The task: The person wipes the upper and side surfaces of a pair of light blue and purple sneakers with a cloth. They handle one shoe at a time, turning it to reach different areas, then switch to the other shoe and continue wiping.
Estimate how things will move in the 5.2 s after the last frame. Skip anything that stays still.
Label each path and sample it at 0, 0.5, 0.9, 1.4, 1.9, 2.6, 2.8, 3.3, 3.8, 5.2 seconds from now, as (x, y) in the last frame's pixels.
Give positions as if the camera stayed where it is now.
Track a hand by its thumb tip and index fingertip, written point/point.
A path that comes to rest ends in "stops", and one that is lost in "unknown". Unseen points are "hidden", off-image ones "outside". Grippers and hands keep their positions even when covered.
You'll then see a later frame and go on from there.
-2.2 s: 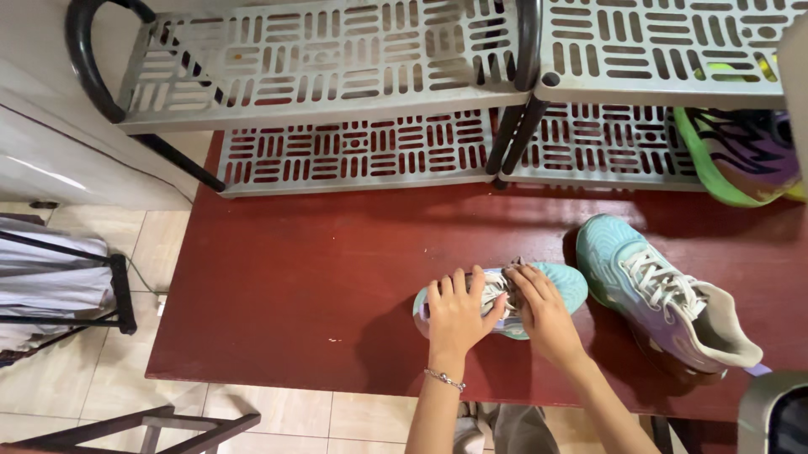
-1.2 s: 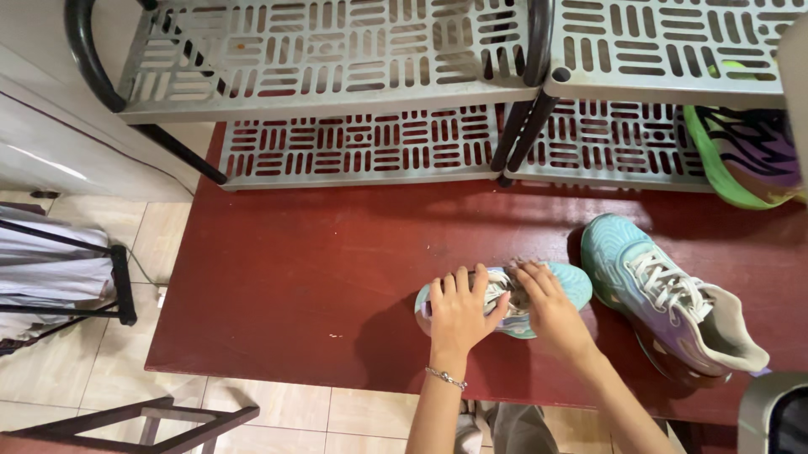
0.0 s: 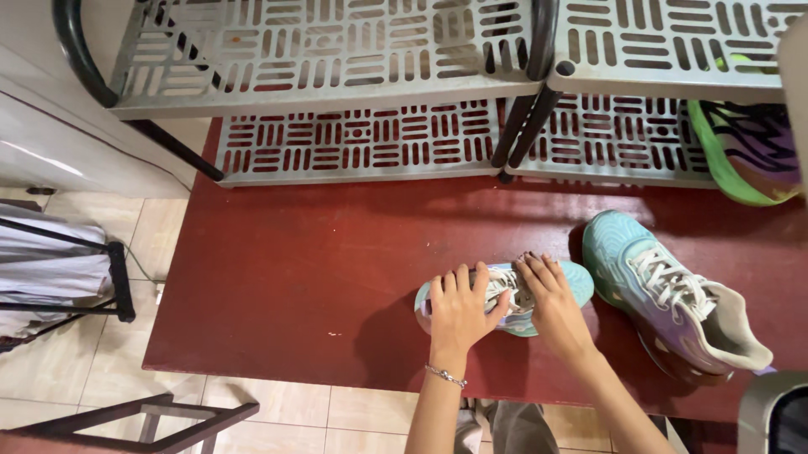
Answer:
small grey-purple cloth: (524, 274) (547, 266) (553, 259) (541, 265) (582, 272) (548, 327) (565, 289) (564, 275) (569, 301) (569, 299)
right hand: (544, 300)/(521, 261) (565, 294)/(545, 259) (566, 280)/(552, 246) (566, 291)/(536, 257) (584, 312)/(578, 270) (557, 363)/(546, 322) (568, 334)/(566, 290) (560, 316)/(555, 281) (567, 338)/(558, 306) (563, 336)/(559, 307)

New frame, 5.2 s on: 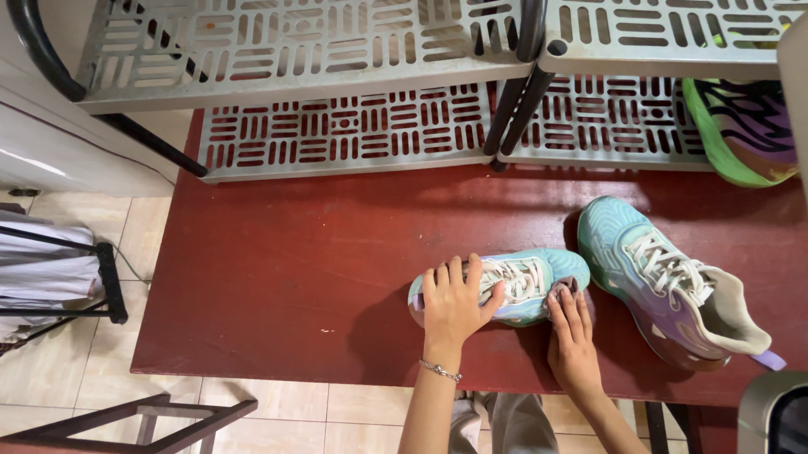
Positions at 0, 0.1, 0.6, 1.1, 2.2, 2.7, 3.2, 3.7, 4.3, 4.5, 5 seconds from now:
small grey-purple cloth: (563, 289) (563, 289) (556, 294) (543, 302) (544, 304) (553, 299) (535, 310) (560, 295) (547, 313) (564, 296) (551, 254)
right hand: (558, 327)/(553, 297) (558, 327)/(552, 298) (561, 334)/(546, 304) (562, 340)/(541, 309) (565, 339)/(548, 308) (561, 338)/(545, 310) (559, 344)/(538, 317) (566, 331)/(551, 307) (565, 350)/(540, 324) (580, 334)/(565, 312) (549, 321)/(546, 252)

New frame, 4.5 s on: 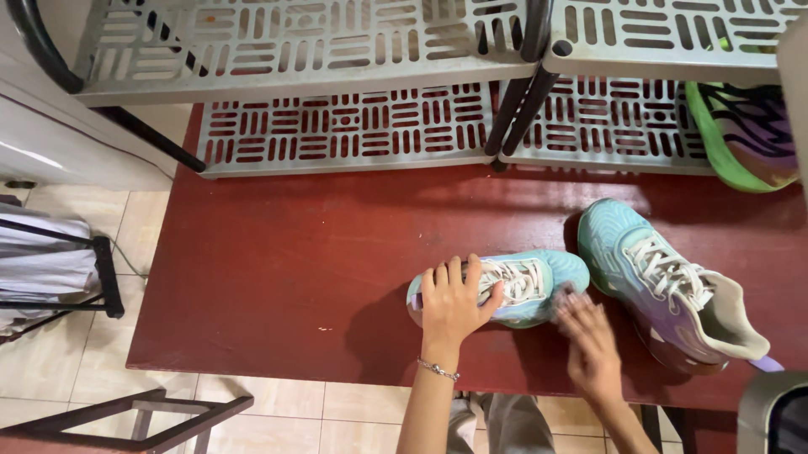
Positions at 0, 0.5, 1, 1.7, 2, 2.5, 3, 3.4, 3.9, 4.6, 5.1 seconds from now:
small grey-purple cloth: (563, 296) (551, 254) (557, 267) (566, 238) (560, 249) (564, 282) (527, 343) (577, 251) (556, 261) (558, 286) (559, 309)
right hand: (578, 334)/(564, 313) (547, 321)/(545, 252) (561, 323)/(550, 275) (583, 279)/(562, 244) (569, 304)/(550, 255) (567, 329)/(555, 288) (554, 382)/(526, 335) (590, 301)/(579, 252) (563, 320)/(545, 271) (561, 324)/(551, 297) (561, 336)/(547, 310)

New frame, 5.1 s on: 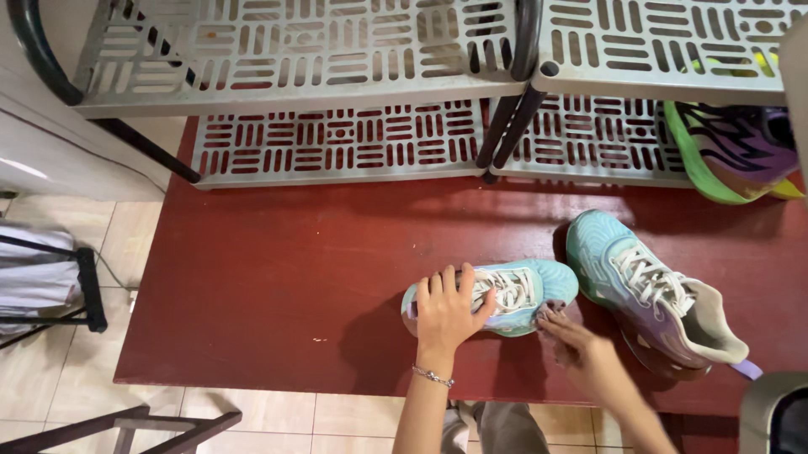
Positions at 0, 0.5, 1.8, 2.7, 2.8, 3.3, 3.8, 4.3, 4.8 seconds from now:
small grey-purple cloth: (550, 317) (537, 261) (525, 258) (532, 265) (531, 266) (536, 265) (556, 256) (536, 261) (545, 257)
right hand: (553, 343)/(540, 317) (525, 296)/(524, 262) (530, 262)/(527, 250) (533, 279)/(526, 263) (535, 282)/(525, 266) (543, 280)/(534, 261) (556, 273)/(555, 245) (539, 284)/(532, 263) (547, 280)/(539, 263)

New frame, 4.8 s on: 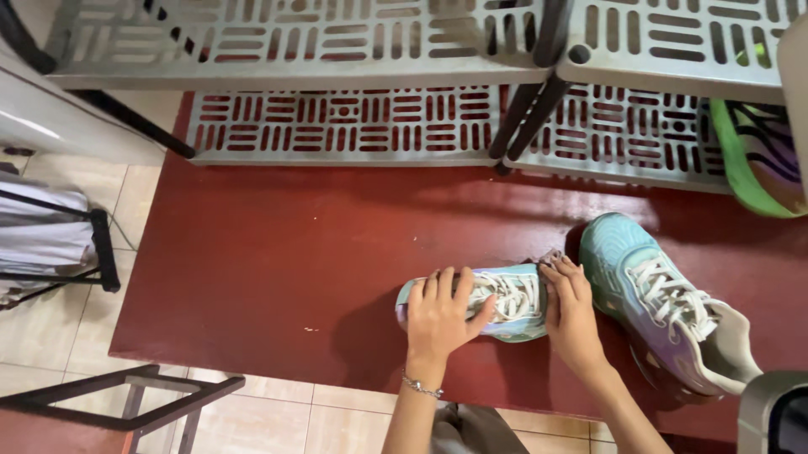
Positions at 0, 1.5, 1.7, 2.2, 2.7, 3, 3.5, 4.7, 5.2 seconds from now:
small grey-purple cloth: (550, 262) (544, 273) (547, 267) (548, 262) (544, 265) (553, 268) (559, 311) (547, 282) (560, 284)
left hand: (488, 293)/(465, 270) (483, 286)/(460, 271) (480, 282)/(460, 272) (481, 279)/(463, 272) (483, 278)/(460, 271) (485, 276)/(460, 273) (486, 275)/(460, 273) (481, 276)/(449, 282) (481, 273)/(449, 286)
right hand: (551, 287)/(543, 268) (548, 293)/(543, 268) (549, 290)/(545, 266) (548, 288)/(543, 263) (548, 287)/(542, 263) (554, 304)/(544, 271) (551, 348)/(546, 319) (545, 306)/(543, 273) (555, 326)/(547, 289)

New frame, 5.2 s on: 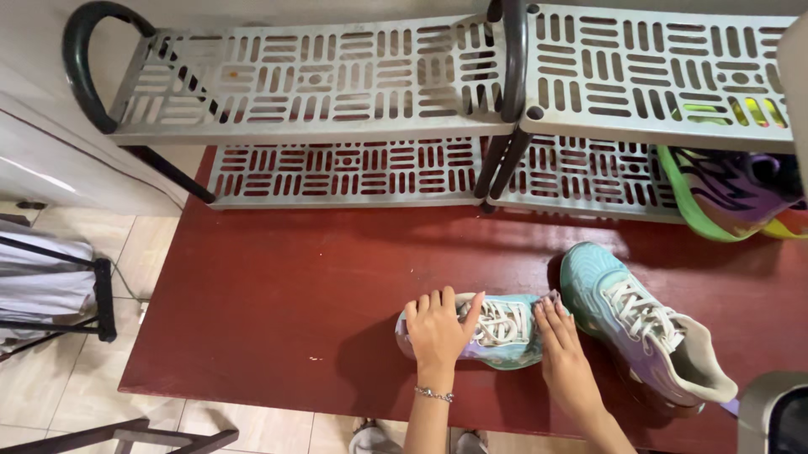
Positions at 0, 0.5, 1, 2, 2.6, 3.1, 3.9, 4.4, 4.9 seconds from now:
small grey-purple cloth: (550, 301) (547, 326) (515, 295) (521, 294) (525, 289) (527, 290) (522, 291) (517, 292) (532, 287)
right hand: (549, 341)/(539, 307) (549, 361)/(540, 329) (520, 303)/(515, 287) (526, 310)/(518, 292) (528, 304)/(525, 286) (532, 306)/(527, 289) (533, 309)/(521, 294) (526, 308)/(516, 295) (538, 301)/(539, 277)

